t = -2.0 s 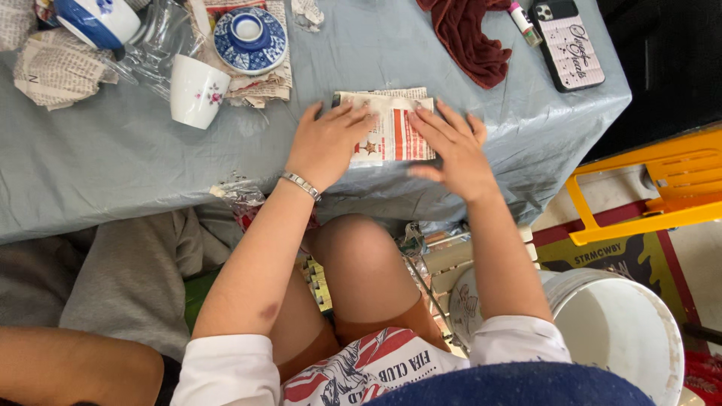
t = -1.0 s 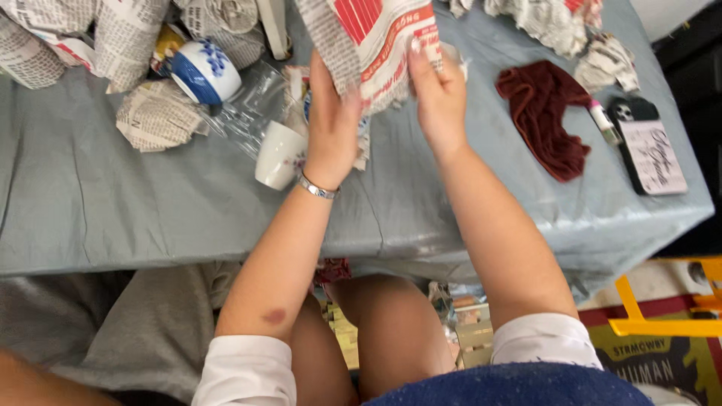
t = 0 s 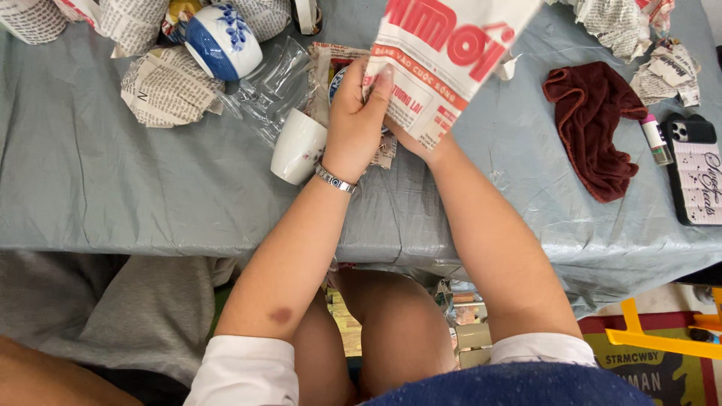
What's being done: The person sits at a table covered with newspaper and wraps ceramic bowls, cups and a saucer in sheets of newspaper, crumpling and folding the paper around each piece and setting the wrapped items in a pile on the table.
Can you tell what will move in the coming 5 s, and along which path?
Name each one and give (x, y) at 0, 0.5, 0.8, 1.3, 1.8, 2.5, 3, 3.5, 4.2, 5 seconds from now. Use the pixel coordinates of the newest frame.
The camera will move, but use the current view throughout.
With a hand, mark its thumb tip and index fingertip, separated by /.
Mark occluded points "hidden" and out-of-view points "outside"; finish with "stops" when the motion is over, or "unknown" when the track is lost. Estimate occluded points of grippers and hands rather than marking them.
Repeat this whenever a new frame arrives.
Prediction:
folded newspaper with red headlines: (440, 62) (407, 60) (388, 74) stops
blue and white patterned ceramic lid: (342, 86) (481, 43) (432, 53) (382, 78) (384, 90) (385, 88) (393, 79) stops
white cup with small flowers: (299, 147) (299, 147) (299, 147) (299, 147) (223, 160) (124, 134) (124, 134) (124, 134) (124, 134) hidden
large newspaper sheet with blue column: (262, 15) (262, 15) (262, 15) (262, 15) (262, 15) (262, 15) (262, 15) outside (498, 97) (509, 105)
left hand: (392, 74)/(396, 67) (361, 67)/(353, 48) (354, 90)/(329, 54) (401, 115)/(407, 81) (260, 178)/(222, 157) (323, 174)/(315, 155) (364, 137)/(359, 135) (372, 143)/(372, 133) (459, 147)/(441, 71) (415, 109)/(410, 116)
right hand: (377, 108)/(371, 88) (498, 49)/(490, 32) (442, 68)/(462, 31) (389, 101)/(396, 54) (379, 110)/(389, 60) (378, 114)/(390, 55) (369, 89)/(354, 48) outside (530, 66)/(540, 35) (573, 81)/(573, 49)

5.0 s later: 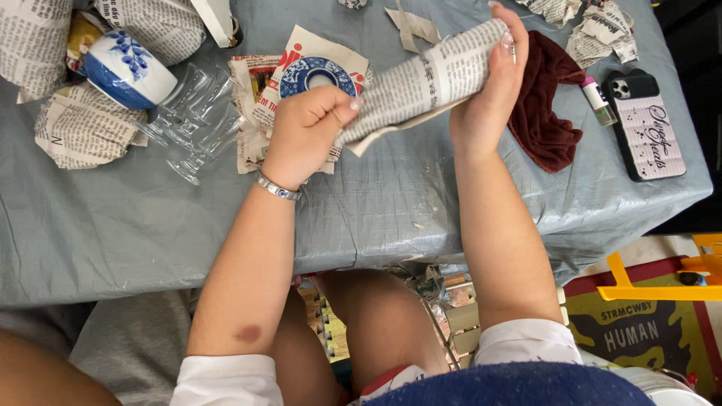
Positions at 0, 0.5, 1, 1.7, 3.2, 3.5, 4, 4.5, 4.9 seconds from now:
large newspaper sheet with blue column: (423, 86) (419, 60) (372, 107) (366, 106) (401, 91) (403, 89) (383, 90) (436, 159) outside
left hand: (353, 102)/(351, 110) (370, 104)/(349, 69) (353, 102)/(356, 62) (335, 105)/(359, 67) (340, 127)/(338, 84) (339, 129)/(337, 84) (313, 111)/(327, 72) (342, 117)/(373, 91) (389, 323)/(401, 313)
right hand: (503, 50)/(499, 17) (432, 74)/(444, 33) (416, 129)/(423, 97) (403, 111)/(421, 95) (527, 56)/(511, 57) (541, 47)/(519, 40) (492, 55)/(491, 57) (504, 155)/(526, 82) (417, 352)/(437, 283)

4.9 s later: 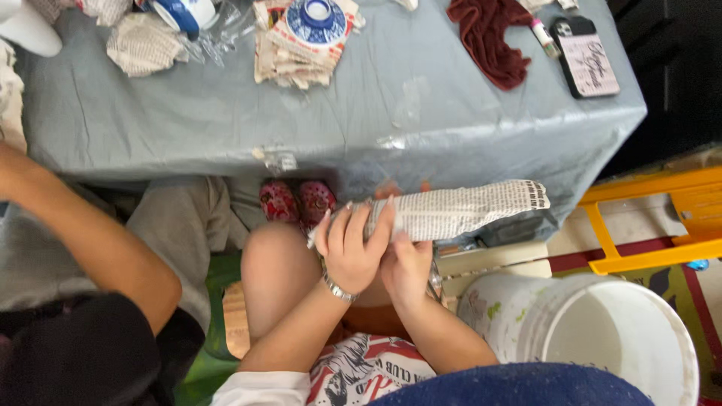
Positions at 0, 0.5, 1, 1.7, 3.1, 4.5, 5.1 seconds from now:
large newspaper sheet with blue column: (440, 213) (424, 233) (425, 233) (369, 222) hidden (474, 118) (439, 120)
tall clear glass with red markings: hidden hidden hidden hidden (337, 288) (222, 72) (222, 72)
left hand: (377, 219)/(386, 203) (392, 315)/(376, 275) (374, 315)/(349, 289) (376, 305)/(346, 258) (345, 284)/(343, 249) (386, 174)/(389, 141) (372, 226)/(392, 154)
right hand: (399, 236)/(418, 192) (419, 291)/(388, 251) (375, 282)/(386, 248) (386, 271)/(375, 251) unknown

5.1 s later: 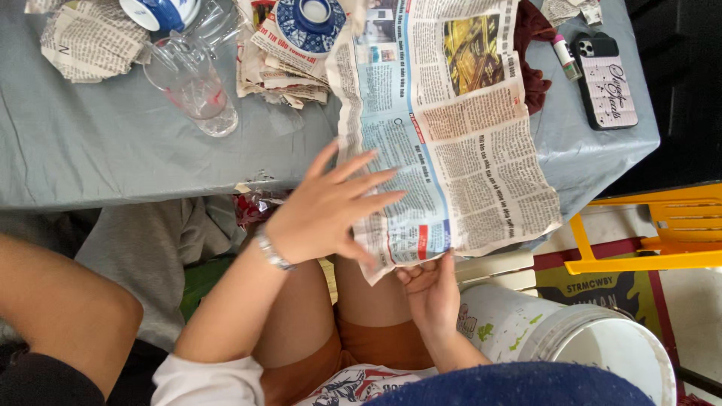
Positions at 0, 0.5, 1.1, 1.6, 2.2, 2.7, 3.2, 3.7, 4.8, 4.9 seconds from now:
large newspaper sheet with blue column: (440, 135) (417, 167) (418, 164) (434, 142) (424, 129) (422, 122) (424, 115) (411, 132) (426, 129) (425, 128)
left hand: (370, 265)/(395, 188) (326, 199)/(355, 193) (322, 200)/(327, 186) (363, 166)/(364, 145) (352, 153)/(326, 64) (430, 172)/(435, 124) (420, 168)/(414, 126) (338, 120)/(304, 91) (351, 146)/(348, 104) (356, 145)/(361, 106)
right hand: (452, 256)/(428, 240) (494, 255)/(528, 222) (484, 222)/(473, 207) (495, 167)/(495, 156) (488, 117)/(489, 109) (480, 107)/(478, 98) (492, 67)/(488, 61) (477, 73)/(482, 67) (380, 163)/(383, 119) (380, 162)/(383, 119)

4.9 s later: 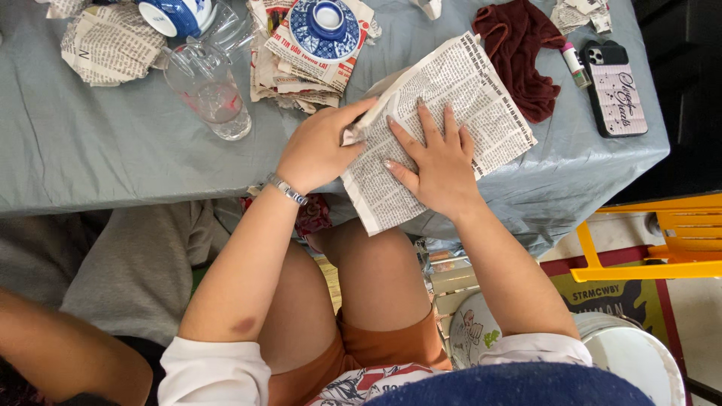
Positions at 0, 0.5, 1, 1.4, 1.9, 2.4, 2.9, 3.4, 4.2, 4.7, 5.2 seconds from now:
large newspaper sheet with blue column: (434, 133) (428, 135) (414, 140) (413, 141) (399, 148) (398, 160) (416, 142) (424, 143) (402, 143) (401, 153) (387, 178)
left hand: (365, 149)/(371, 110) (353, 129)/(341, 127) (325, 140)/(317, 130) (312, 149)/(312, 132) (306, 193)/(309, 161) (342, 201)/(366, 186) (359, 136)/(339, 156) (369, 136)/(350, 148) (406, 194)/(422, 153) (383, 190)/(406, 147) (354, 216)/(393, 193)
right hand: (388, 166)/(393, 124) (387, 169)/(390, 126) (391, 180)/(385, 140) (410, 227)/(412, 178) (435, 203)/(424, 191) (447, 211)/(440, 190) (469, 157)/(478, 179) (480, 164)/(483, 181) (446, 195)/(449, 188) (424, 229)/(446, 191) (449, 224)/(446, 193)

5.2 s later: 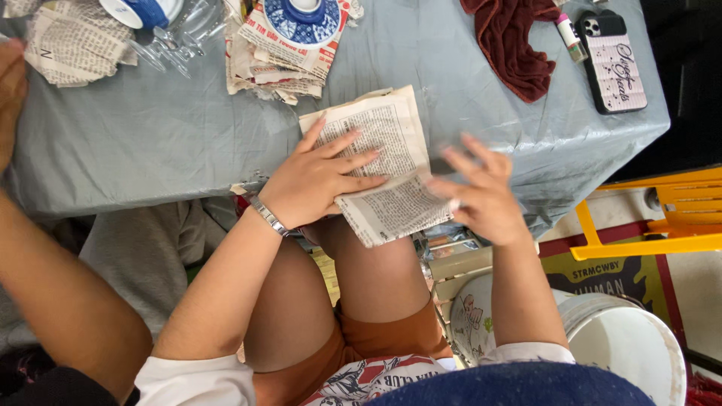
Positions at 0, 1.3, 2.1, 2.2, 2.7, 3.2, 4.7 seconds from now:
blue and white patterned ceramic lid: (302, 14) (302, 14) outside outside (292, 5) (299, 16) (295, 14)
large newspaper sheet with blue column: (378, 166) (352, 141) (300, 73) outside outside (312, 19) (296, 18)
flat round newspaper-wrapped bundle: (76, 44) (76, 44) (76, 44) (76, 44) (76, 44) (76, 44) (73, 77)
left hand: (345, 207)/(384, 181) (340, 193)/(328, 130) (252, 127)/(258, 118) (218, 70)/(232, 76) outside/(270, 13) (266, 15)/(273, 52) (102, 110)/(51, 99)
right hand: (444, 210)/(439, 179) (359, 183)/(349, 127) (310, 35)/outside (310, 57)/(298, 0) outside (299, 58)/outside (309, 48)/outside

